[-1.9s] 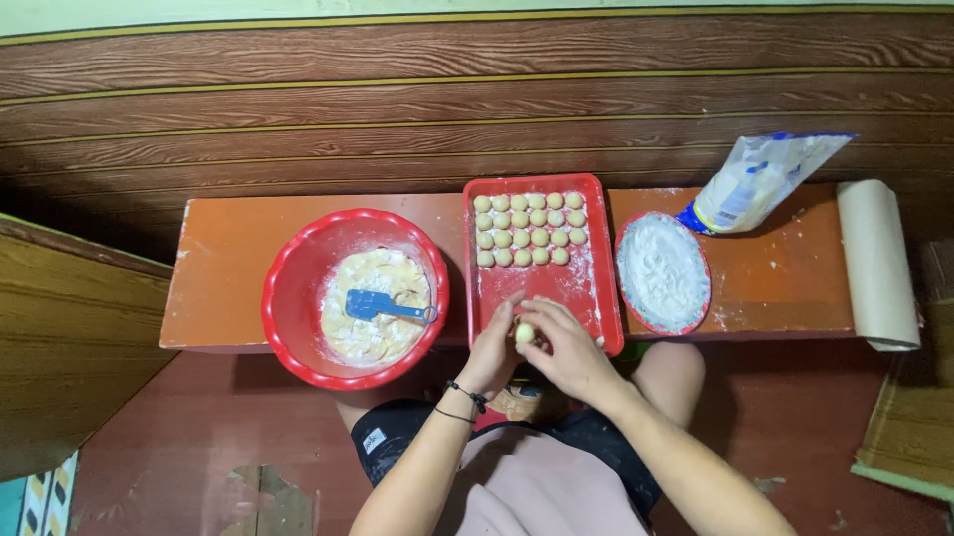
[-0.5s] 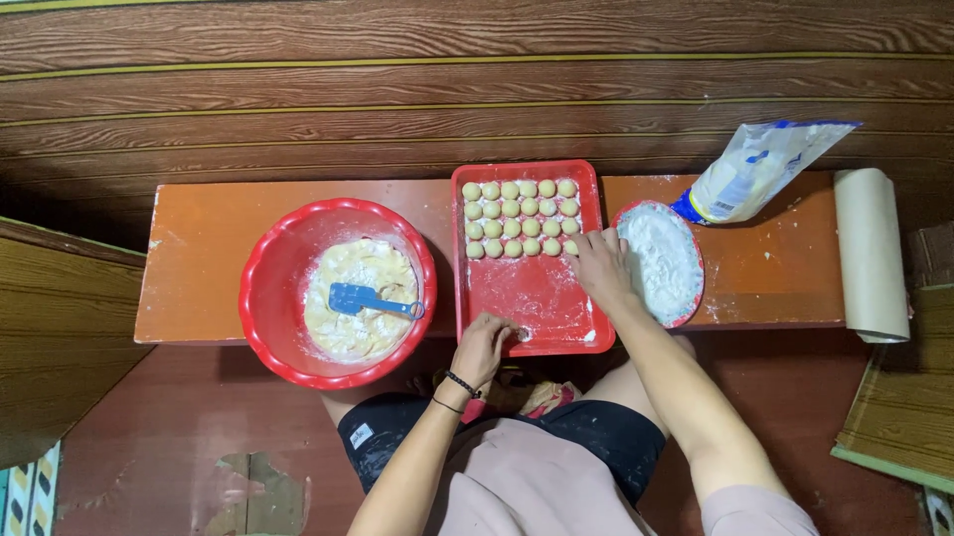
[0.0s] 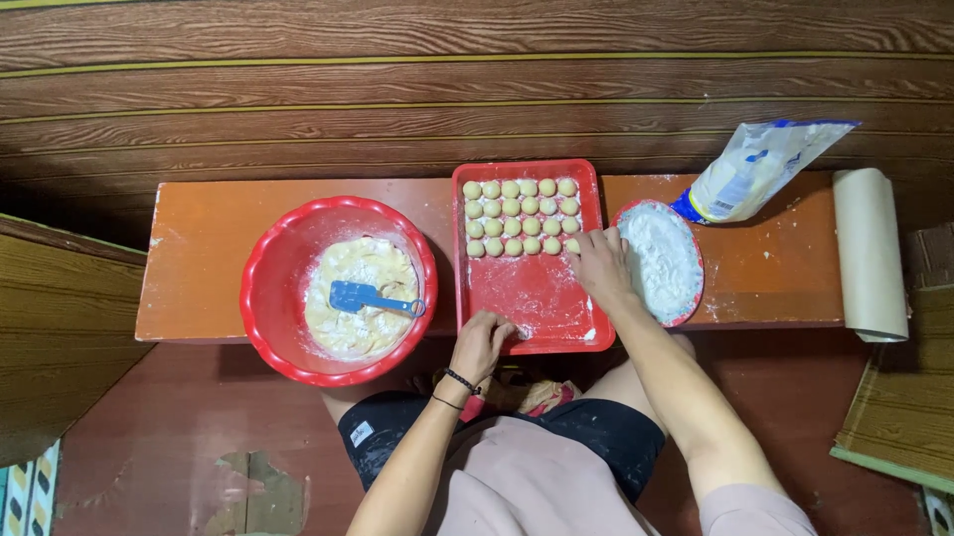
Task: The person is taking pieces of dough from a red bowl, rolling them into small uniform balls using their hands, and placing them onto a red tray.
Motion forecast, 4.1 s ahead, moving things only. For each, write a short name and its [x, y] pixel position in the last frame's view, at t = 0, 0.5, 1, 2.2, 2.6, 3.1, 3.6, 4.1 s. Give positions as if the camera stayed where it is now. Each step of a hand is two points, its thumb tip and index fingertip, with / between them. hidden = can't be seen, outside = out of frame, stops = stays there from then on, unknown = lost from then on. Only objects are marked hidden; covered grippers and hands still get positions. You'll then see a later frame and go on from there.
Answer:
left hand: [513, 325]/[507, 329] [516, 328]/[506, 331] [515, 311]/[516, 304] [481, 308]/[485, 302] stops
right hand: [568, 253]/[575, 238] [567, 255]/[573, 236] [516, 297]/[512, 273] [652, 271]/[653, 254] [636, 246]/[634, 239] [554, 231]/[544, 222] [511, 211]/[504, 205] [532, 197]/[521, 188]

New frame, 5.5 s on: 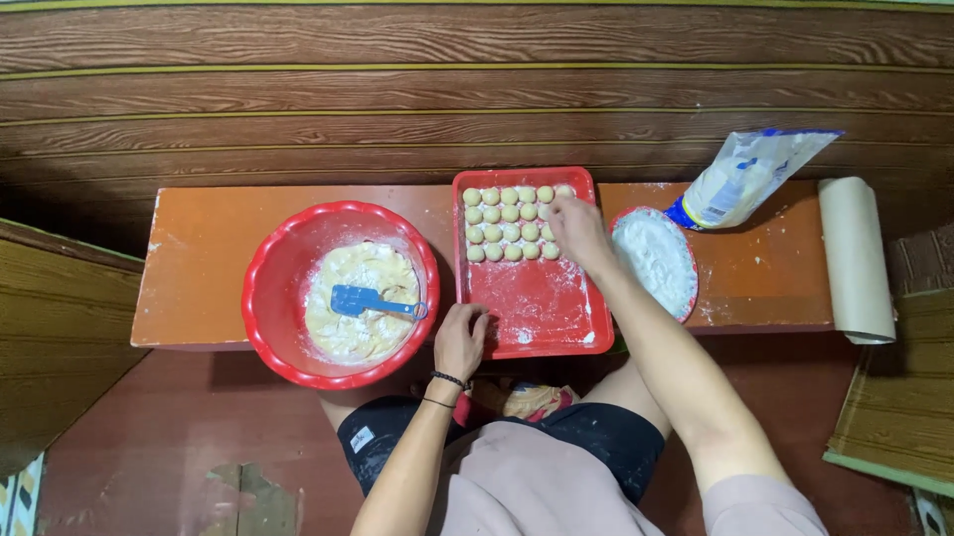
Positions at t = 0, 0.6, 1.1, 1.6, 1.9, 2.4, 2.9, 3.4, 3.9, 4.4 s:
left hand: [484, 314]/[486, 309] [484, 314]/[487, 309] [486, 312]/[486, 309] [487, 313]/[484, 313] [488, 312]/[485, 313] [486, 312]/[485, 313] [484, 311]/[484, 311] [481, 310]/[483, 299] [479, 308]/[480, 294] [476, 306]/[475, 291]
right hand: [548, 220]/[546, 214] [498, 248]/[485, 227] [602, 237]/[603, 218] [653, 265]/[655, 268] [566, 227]/[567, 219] [482, 180]/[479, 175] [482, 285]/[476, 277] [635, 275]/[636, 255] [591, 274]/[587, 261] [515, 290]/[509, 285]

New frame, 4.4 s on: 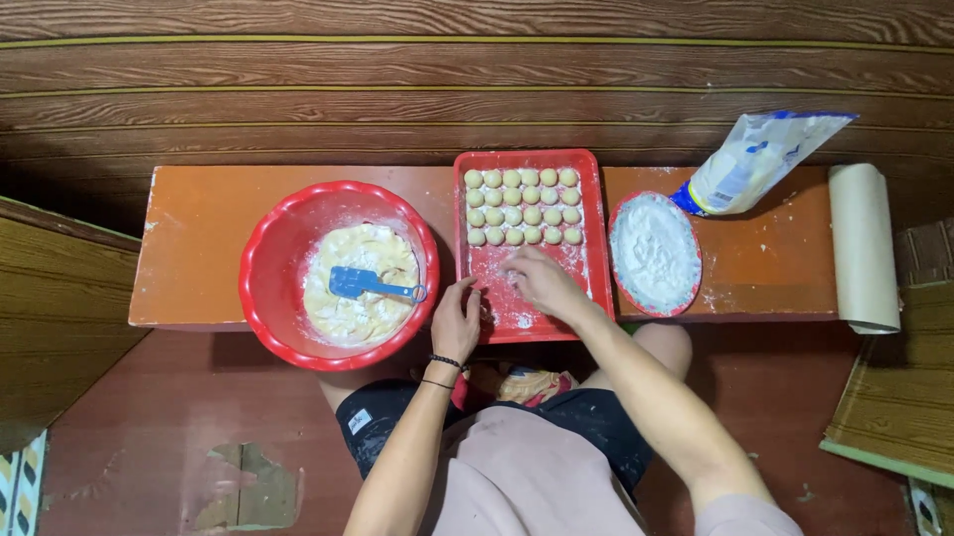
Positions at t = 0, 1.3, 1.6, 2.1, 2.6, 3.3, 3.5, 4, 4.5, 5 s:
left hand: [476, 295]/[475, 279] [474, 291]/[473, 278] [468, 285]/[462, 269] [464, 287]/[463, 272] [472, 276]/[481, 273] [511, 275]/[500, 245] [518, 275]/[519, 239] [571, 268]/[576, 231] [571, 246]/[570, 243] [503, 229]/[522, 216]
right hand: [516, 279]/[510, 274] [522, 312]/[513, 308] [501, 266]/[492, 261] [551, 290]/[541, 281] [491, 297]/[480, 276] [505, 283]/[496, 257] [515, 272]/[504, 251] [576, 237]/[556, 227] [593, 256]/[580, 223] [529, 269]/[524, 248]

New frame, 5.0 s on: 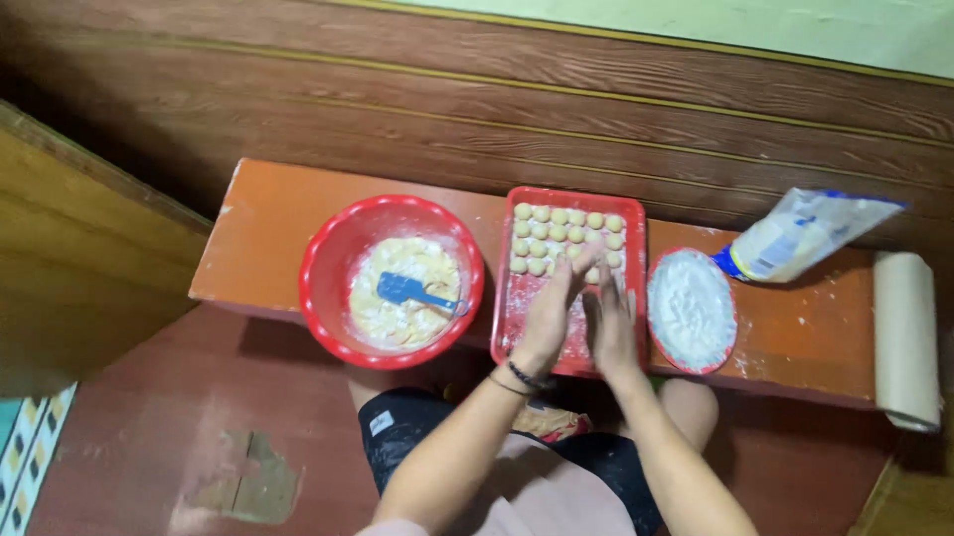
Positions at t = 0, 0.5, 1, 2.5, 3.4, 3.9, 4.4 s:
blue plastic spatula: [411, 292] [416, 282] [478, 235] [458, 285] [432, 307] [445, 305] [445, 305]
pale piece of dough: hidden hidden hidden hidden [402, 279] [452, 308] [580, 320]
left hand: [576, 260]/[593, 253] [375, 295]/[366, 269] [440, 283]/[438, 260] [439, 280]/[441, 270] [409, 281]/[407, 272] [439, 264]/[455, 294] [561, 272]/[600, 296]
right hand: [585, 305]/[583, 284] [435, 303]/[429, 280] [475, 268]/[469, 258] [458, 300]/[454, 287] [439, 312]/[441, 308] [505, 295]/[497, 269] [605, 320]/[608, 286]

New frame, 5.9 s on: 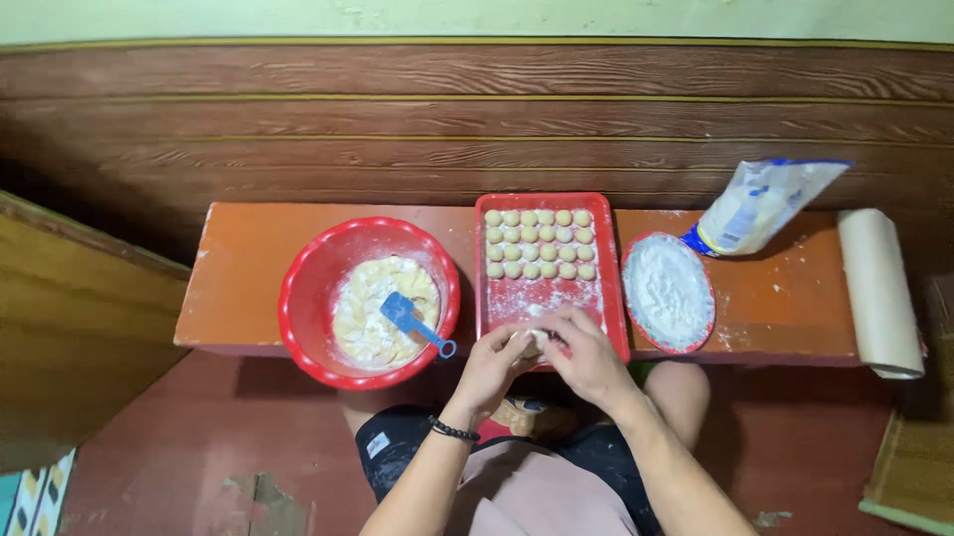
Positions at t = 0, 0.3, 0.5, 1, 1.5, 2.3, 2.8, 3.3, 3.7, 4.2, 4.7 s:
pale piece of dough: [534, 341] [483, 346] [441, 326] [387, 305] [485, 307] [547, 314] [547, 325] [546, 319] [543, 318] [543, 325] [535, 333]
left hand: [531, 333]/[538, 324] [493, 336]/[495, 327] [440, 322]/[438, 310] [408, 308]/[395, 295] [486, 301]/[488, 279] [539, 301]/[539, 292] [541, 321]/[537, 309] [554, 325]/[550, 321] [548, 317]/[555, 319] [545, 319]/[542, 311] [536, 327]/[530, 316]
right hand: [538, 341]/[531, 323] [493, 345]/[488, 334] [469, 318]/[464, 303] [438, 309]/[434, 295] [505, 322]/[497, 301] [551, 330]/[551, 305] [560, 319]/[558, 296] [559, 311]/[548, 290] [549, 302]/[528, 302] [549, 314]/[531, 289] [543, 336]/[538, 333]

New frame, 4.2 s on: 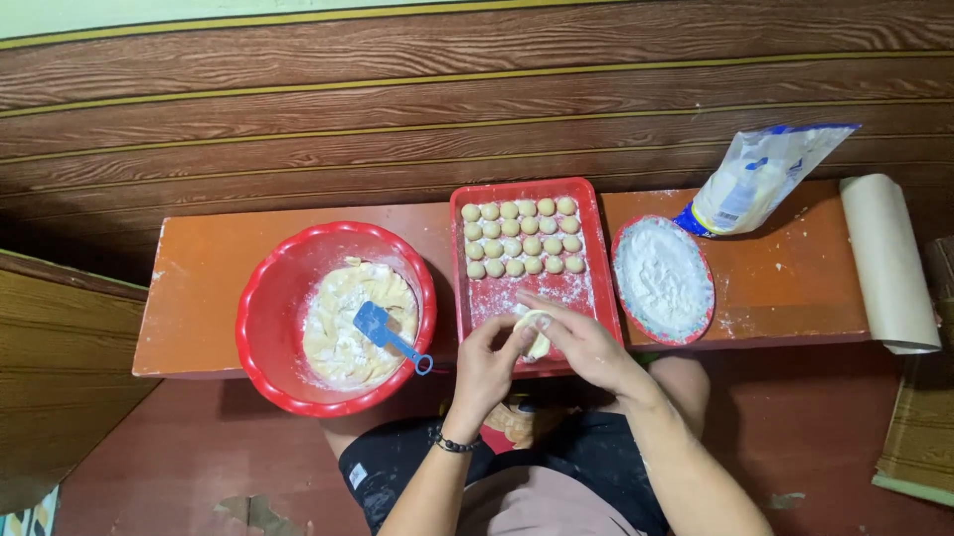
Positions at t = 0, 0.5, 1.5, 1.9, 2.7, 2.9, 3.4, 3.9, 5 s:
left hand: [535, 327]/[531, 318] [526, 335]/[519, 323] [518, 325]/[513, 319] [533, 353]/[523, 330] [531, 355]/[531, 334] [516, 340]/[526, 341] [534, 354]/[531, 341] [527, 346]/[515, 321] [521, 341]/[519, 338]
right hand: [539, 322]/[518, 295] [535, 345]/[529, 341] [529, 358]/[518, 324] [542, 339]/[532, 322] [537, 333]/[518, 322] [530, 330]/[511, 313] [535, 311]/[512, 303] [527, 328]/[516, 310] [530, 339]/[521, 331]

